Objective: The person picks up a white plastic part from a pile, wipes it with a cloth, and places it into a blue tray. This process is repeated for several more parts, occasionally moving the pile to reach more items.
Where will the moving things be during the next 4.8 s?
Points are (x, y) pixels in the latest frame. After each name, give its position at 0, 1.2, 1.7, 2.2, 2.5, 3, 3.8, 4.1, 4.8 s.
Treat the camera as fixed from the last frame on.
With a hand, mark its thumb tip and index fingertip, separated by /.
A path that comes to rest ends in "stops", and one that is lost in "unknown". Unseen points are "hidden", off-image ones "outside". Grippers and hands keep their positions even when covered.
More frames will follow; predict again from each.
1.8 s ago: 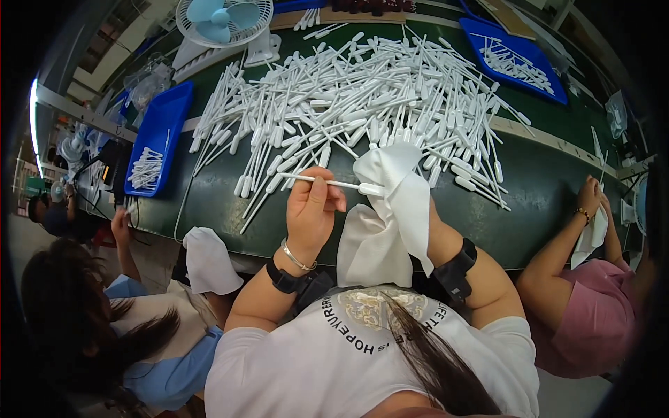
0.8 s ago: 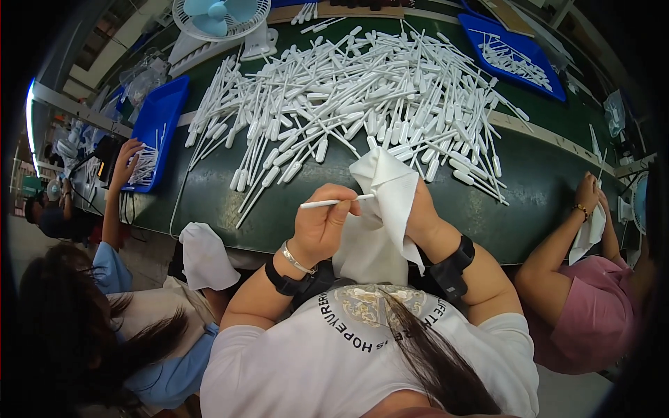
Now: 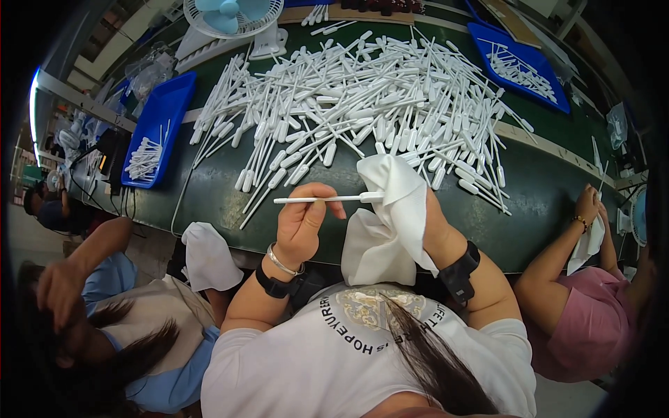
white wiping cloth: (389, 216) (392, 214) (385, 217) (392, 221) (396, 209) (377, 209) (393, 217) (384, 238) (384, 239)
white plastic stick with thick head: (334, 199) (344, 208) (337, 199) (375, 166) (378, 153) (491, 52) hidden hidden hidden
left hand: (321, 204)/(329, 190) (354, 207)/(362, 199) (354, 201)/(361, 196) (384, 183)/(382, 176) (391, 167)/(388, 160) (487, 70)/(483, 71) (489, 79)/(481, 78) (358, 136)/(356, 137) (328, 161)/(315, 156)
right hand: (399, 188)/(383, 168) (396, 185)/(386, 169) (374, 208)/(369, 189) (382, 185)/(370, 179) (395, 168)/(384, 156) (370, 181)/(359, 172) (371, 182)/(363, 182) (367, 219)/(357, 219) (372, 225)/(359, 222)

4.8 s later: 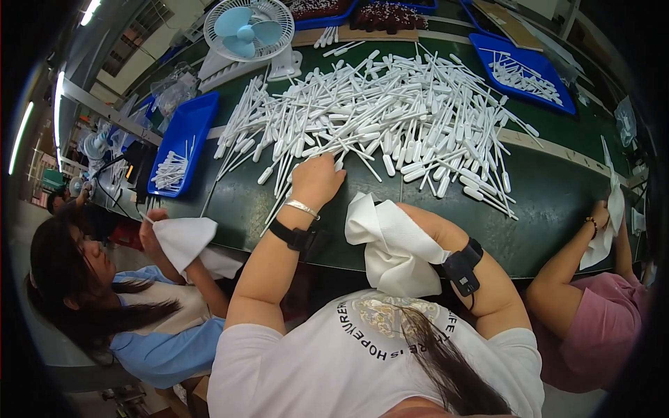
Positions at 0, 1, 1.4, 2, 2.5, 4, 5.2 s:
white wiping cloth: (391, 243) (393, 219) (391, 223) (381, 210) (392, 210) (381, 199) (384, 199)
white plastic stick with thick head: (341, 160) (351, 193) (349, 195) (303, 179) (380, 239) (382, 213) (369, 217)
left hand: (341, 174)/(330, 170) (343, 214)/(355, 213) (338, 214)/(349, 217) (304, 210)/(317, 206) (378, 260)/(388, 254) (375, 225)/(380, 225) (363, 227)/(371, 237)
right hand: (379, 230)/(368, 228) (396, 192)/(384, 181) (392, 198)/(379, 186) (401, 189)/(390, 169) (386, 207)/(383, 177) (399, 196)/(395, 171) (410, 186)/(417, 165)

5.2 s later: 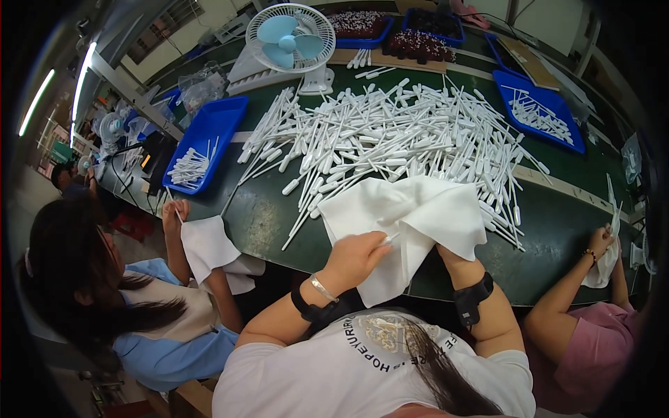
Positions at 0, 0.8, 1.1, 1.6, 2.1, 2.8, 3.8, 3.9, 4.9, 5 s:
white wiping cloth: (406, 223) (406, 245) (395, 247) (396, 244) (396, 248) (399, 245) (400, 247) (401, 247) (403, 235) (402, 235)
white plastic stick with thick head: (391, 238) (396, 202) (378, 206) (367, 213) (366, 208) (373, 204) (394, 239) (395, 237) (396, 247) (395, 247)
left hand: (384, 247)/(390, 257) (402, 211)/(405, 206) (376, 203)/(384, 204) (369, 214)/(376, 215) (352, 197)/(360, 204) (369, 197)/(371, 204) (401, 217)/(401, 213) (398, 215)/(398, 212) (396, 258)/(390, 248) (389, 261)/(387, 256)
right hand: (431, 213)/(439, 193) (404, 234)/(410, 209) (397, 237)/(394, 211) (394, 241)/(388, 222) (402, 233)/(393, 211) (403, 234)/(395, 214) (407, 224)/(401, 211) (407, 225)/(400, 212) (423, 213)/(420, 199) (430, 208)/(426, 196)

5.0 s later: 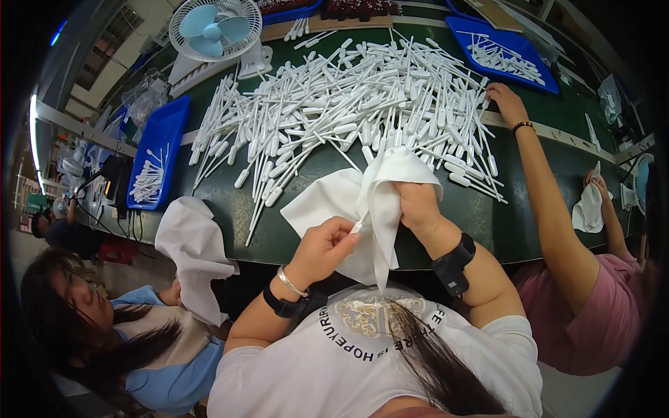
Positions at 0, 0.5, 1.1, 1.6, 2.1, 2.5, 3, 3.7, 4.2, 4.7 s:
white wiping cloth: (366, 207) (363, 208) (370, 206) (370, 221) (355, 226) (347, 232) (347, 225) (364, 200) (357, 203) (339, 214)
white plastic stick with thick head: (360, 223) (332, 175) (468, 52) (468, 39) hidden hidden hidden hidden hidden hidden
white plastic stick with thick head: hidden hidden hidden hidden hidden (303, 181) (289, 184) (344, 186) (340, 189) (310, 31)
left hand: (355, 239)/(353, 233) (307, 210)/(319, 207) (460, 58)/(454, 69) (466, 43)/(464, 44) (360, 115)/(357, 119) (280, 198)/(276, 196) (282, 216)/(280, 211) (349, 218)/(348, 219) (344, 215)/(343, 220) (303, 46)/(307, 52)
right hand: (391, 173)/(385, 160) (389, 167)/(383, 156) (367, 181)/(356, 166) (353, 187)/(346, 190) (368, 209)/(352, 189) (367, 229)/(353, 207) (365, 199)/(352, 185) (396, 160)/(365, 152) (379, 178)/(367, 160) (368, 194)/(361, 170)

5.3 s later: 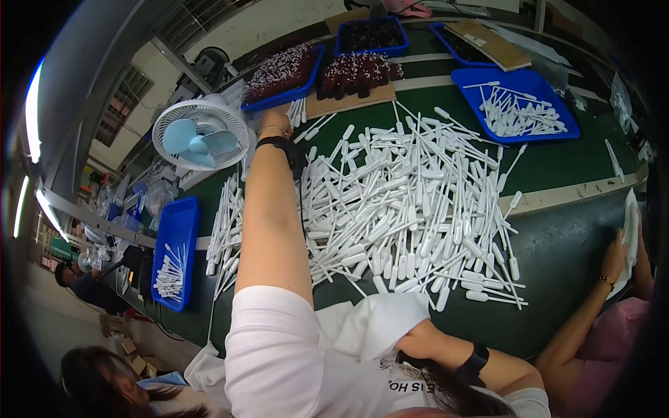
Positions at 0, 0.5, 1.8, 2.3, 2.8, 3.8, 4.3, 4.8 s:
white wiping cloth: (371, 324) (370, 325) (360, 349) (374, 350) (374, 352) (376, 337) (370, 347) (369, 341)
white plastic stick with thick head: hidden hidden (300, 298) (313, 330) (331, 326) (329, 321) (374, 339) (371, 317)
left hand: (284, 118)/(289, 120) (285, 109)/(286, 110) (290, 319)/(285, 307) (329, 353)/(338, 344) (335, 350)/(344, 344) (335, 343)/(339, 342) (366, 365)/(376, 357) (367, 341)/(373, 335)
right hand: (383, 335)/(372, 318) (384, 332)/(376, 315) (385, 347)/(374, 328) (380, 356)/(372, 338) (381, 350)/(376, 338) (382, 331)/(375, 310) (382, 335)/(377, 306) (371, 334)/(363, 316)

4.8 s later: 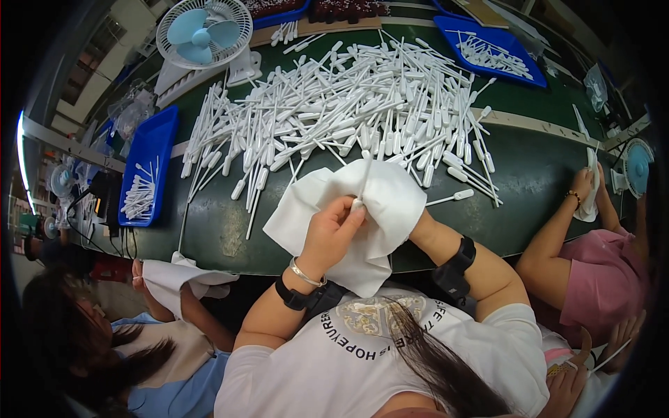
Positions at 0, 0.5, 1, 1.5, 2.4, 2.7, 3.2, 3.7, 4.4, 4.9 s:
white wiping cloth: (361, 214) (367, 203) (360, 208) (366, 203) (363, 206) (368, 203) (354, 204) (379, 214) (376, 226) (373, 211)
white plastic stick with thick head: (363, 186) (378, 203) (368, 215) (371, 207) (348, 231) (347, 198) (351, 180) (355, 161) (351, 169) (335, 158)
left hand: (360, 212)/(364, 210) (365, 230)/(368, 230) (366, 228)/(366, 229) (359, 229)/(361, 230) (350, 235)/(350, 239) (336, 233)/(346, 237) (370, 218)/(378, 227) (364, 166)/(367, 174) (369, 184)/(372, 187) (314, 147)/(327, 152)
right hand: (362, 206)/(354, 186) (397, 179)/(386, 163) (366, 206)/(361, 181) (397, 172)/(385, 154) (393, 182)/(390, 158) (397, 170)/(386, 156) (369, 197)/(364, 172) (367, 193)/(364, 177) (366, 209)/(361, 191) (375, 188)/(368, 162)

